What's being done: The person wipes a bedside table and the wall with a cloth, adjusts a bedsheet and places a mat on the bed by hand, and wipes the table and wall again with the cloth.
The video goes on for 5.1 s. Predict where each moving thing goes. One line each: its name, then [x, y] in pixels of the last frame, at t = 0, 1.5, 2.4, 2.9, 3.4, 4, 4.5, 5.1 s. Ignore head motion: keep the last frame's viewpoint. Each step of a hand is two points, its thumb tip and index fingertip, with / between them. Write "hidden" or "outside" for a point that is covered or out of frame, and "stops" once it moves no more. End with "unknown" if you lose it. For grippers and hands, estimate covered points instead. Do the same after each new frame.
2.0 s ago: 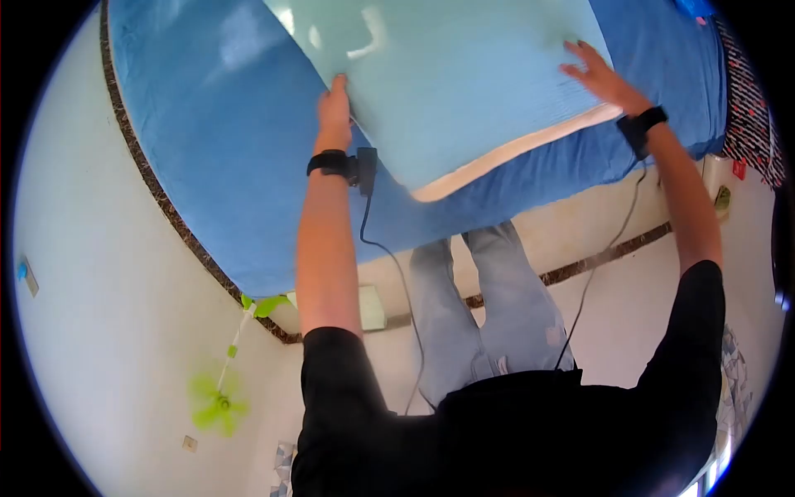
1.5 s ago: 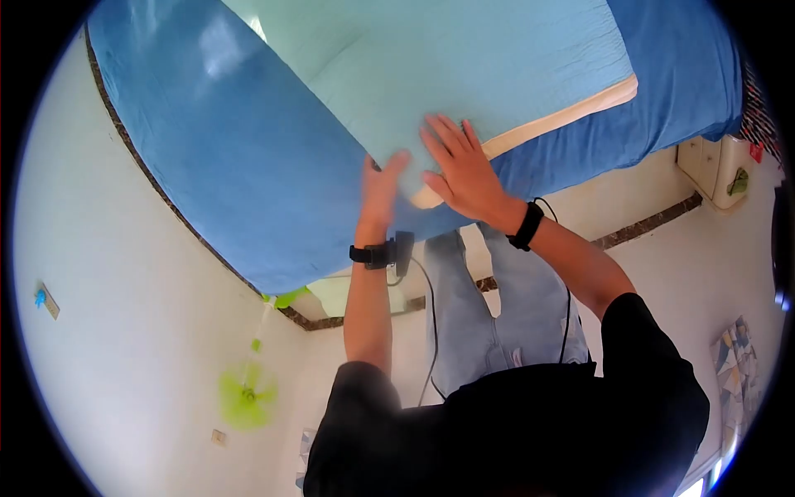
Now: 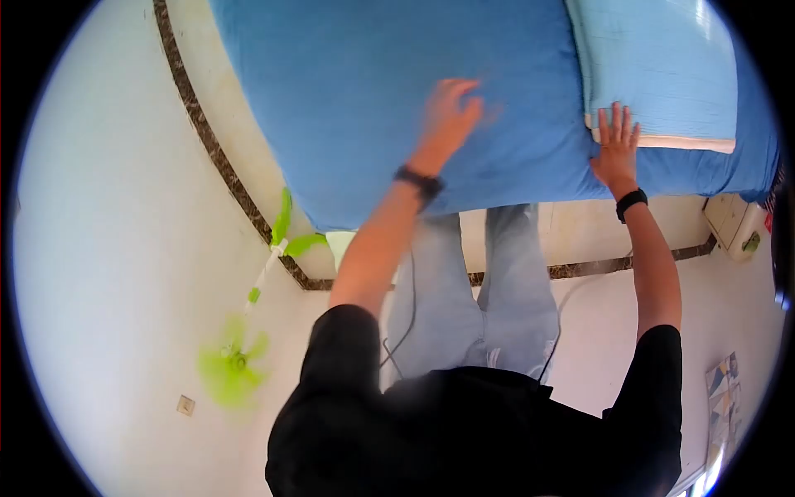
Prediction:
folded light blue mat: [658, 68] [532, 54] stops
blue bedsheet: [435, 81] [330, 180] [364, 144] [393, 123] [374, 107] [338, 31] [315, 24] [316, 41]
left hand: [479, 104]/[472, 86] [270, 239]/[274, 245] [342, 221]/[338, 216] [315, 215]/[314, 216] [295, 140]/[272, 137] [233, 43]/[231, 53] [216, 52]/[208, 62] [212, 24]/[209, 26]
right hand: [597, 157]/[602, 107] [331, 216]/[325, 192] [396, 215]/[397, 209] [370, 210]/[386, 213] [374, 169]/[387, 194] [380, 161]/[387, 186] [352, 183]/[353, 195] [408, 223]/[401, 240]

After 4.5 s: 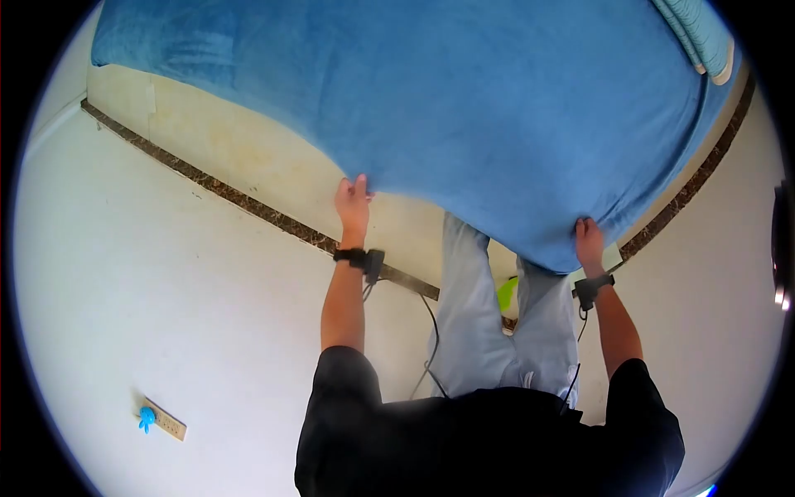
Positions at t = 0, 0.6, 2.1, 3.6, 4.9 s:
blue bedsheet: [447, 93] [476, 112] outside hidden hidden
left hand: [362, 174]/[359, 190] [321, 151]/[319, 155] [568, 112]/[534, 60] [695, 27]/[686, 14] unknown
right hand: [578, 218]/[581, 228] [625, 223]/[625, 240] [635, 137]/[631, 149] [706, 32]/[702, 45] unknown

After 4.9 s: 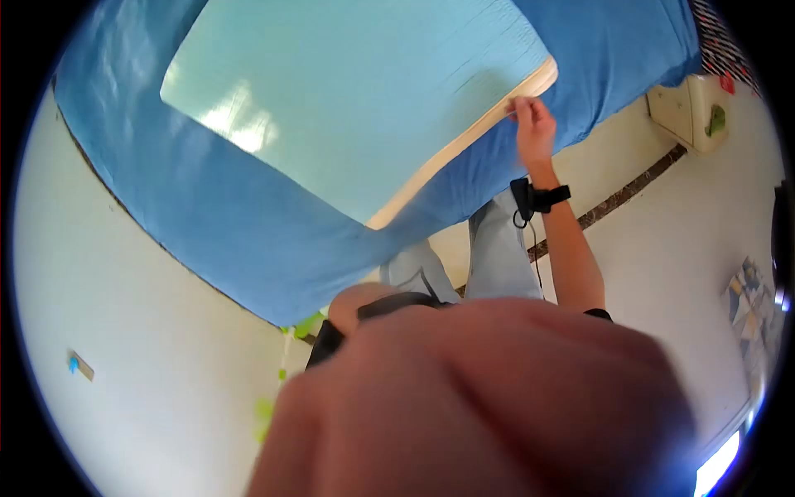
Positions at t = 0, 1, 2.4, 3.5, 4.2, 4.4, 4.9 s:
folded light blue mat: [360, 87] [403, 56] [400, 95] [334, 160] [379, 142] [398, 162] [398, 162]
left hand: [562, 440]/[606, 452] [766, 213]/[768, 201] [295, 152]/[288, 151] [300, 200]/[282, 198] [441, 201]/[410, 188] [501, 187]/[492, 189] [713, 170]/[707, 165]
right hand: [519, 98]/[511, 102] [549, 37]/[542, 38] [509, 24]/[507, 25] [409, 158]/[411, 150] [536, 157]/[535, 155] [617, 151]/[612, 148] [711, 194]/[709, 188]

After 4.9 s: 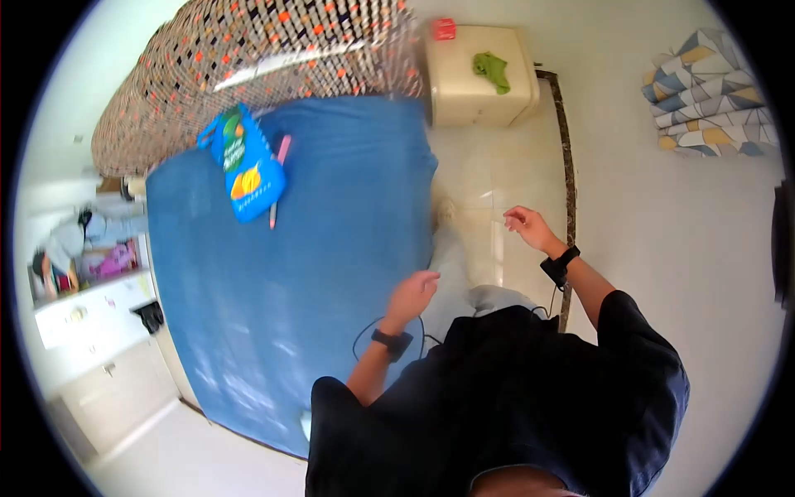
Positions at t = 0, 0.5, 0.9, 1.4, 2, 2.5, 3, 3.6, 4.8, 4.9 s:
green cleaning cloth: [491, 70] [491, 70] [491, 70] [475, 54] [512, 61] [450, 74] [515, 80] [525, 56] outside outside
left hand: [434, 279]/[436, 274] [485, 107]/[487, 102] [498, 63]/[494, 55] [470, 59]/[472, 45] [506, 59]/[510, 52] [452, 76]/[450, 66] [511, 80]/[510, 70] [519, 53]/[521, 44] outside outside
right hand: [511, 218]/[507, 216] [528, 123]/[526, 125] [510, 67]/[510, 59] [479, 56]/[477, 48] [517, 63]/[515, 56] [458, 74]/[456, 73] [522, 79]/[517, 72] [530, 56]/[528, 48] outside outside

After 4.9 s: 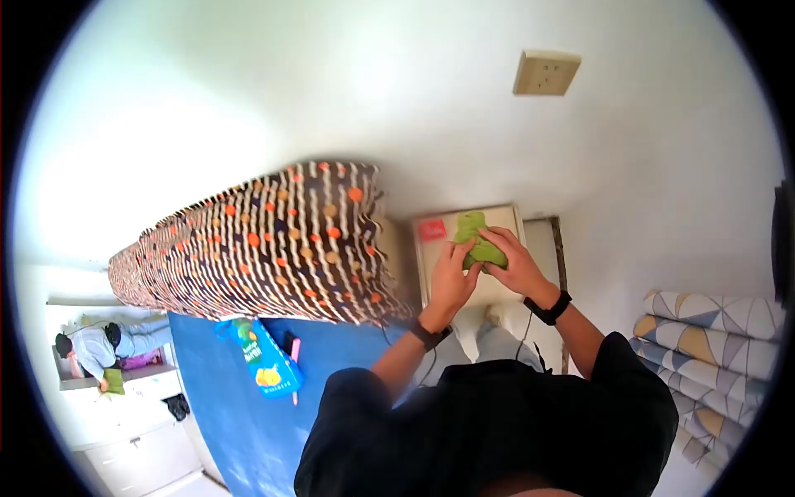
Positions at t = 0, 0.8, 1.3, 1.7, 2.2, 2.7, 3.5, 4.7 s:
green cleaning cloth: [477, 240] [548, 99] [588, 78] [533, 79] [568, 98] [565, 72] outside [396, 89]
left hand: [480, 265]/[474, 240] [537, 137]/[544, 94] [582, 93]/[597, 63] [521, 104]/[535, 69] [563, 118]/[576, 91] [558, 95]/[571, 66] [471, 11]/outside [396, 112]/[384, 86]
right hand: [489, 266]/[483, 232] [544, 137]/[563, 92] [584, 94]/[596, 77] [536, 101]/[545, 73] [568, 118]/[576, 94] [571, 94]/[577, 66] [489, 8]/outside [410, 105]/[404, 83]

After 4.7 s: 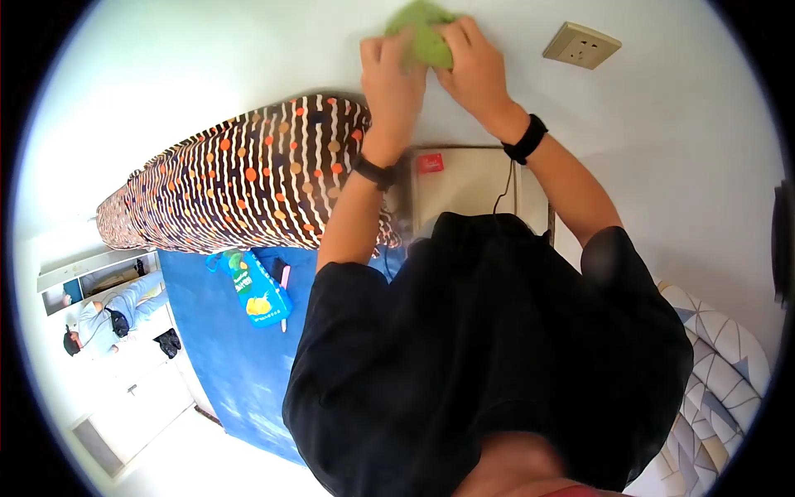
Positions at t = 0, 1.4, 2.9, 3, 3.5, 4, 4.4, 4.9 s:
green cleaning cloth: [422, 34] [498, 128] [490, 142] [488, 138] [476, 128] [423, 141] [406, 141] [449, 136]
left hand: [418, 57]/[410, 30] [497, 139]/[499, 130] [486, 149]/[489, 139] [483, 148]/[486, 136] [471, 141]/[477, 129] [421, 154]/[419, 142] [409, 151]/[404, 141] [450, 148]/[448, 138]
right hand: [435, 51]/[433, 29] [498, 135]/[506, 129] [490, 148]/[494, 142] [487, 145]/[491, 138] [473, 132]/[483, 126] [424, 150]/[427, 141] [412, 152]/[412, 138] [451, 140]/[459, 133]

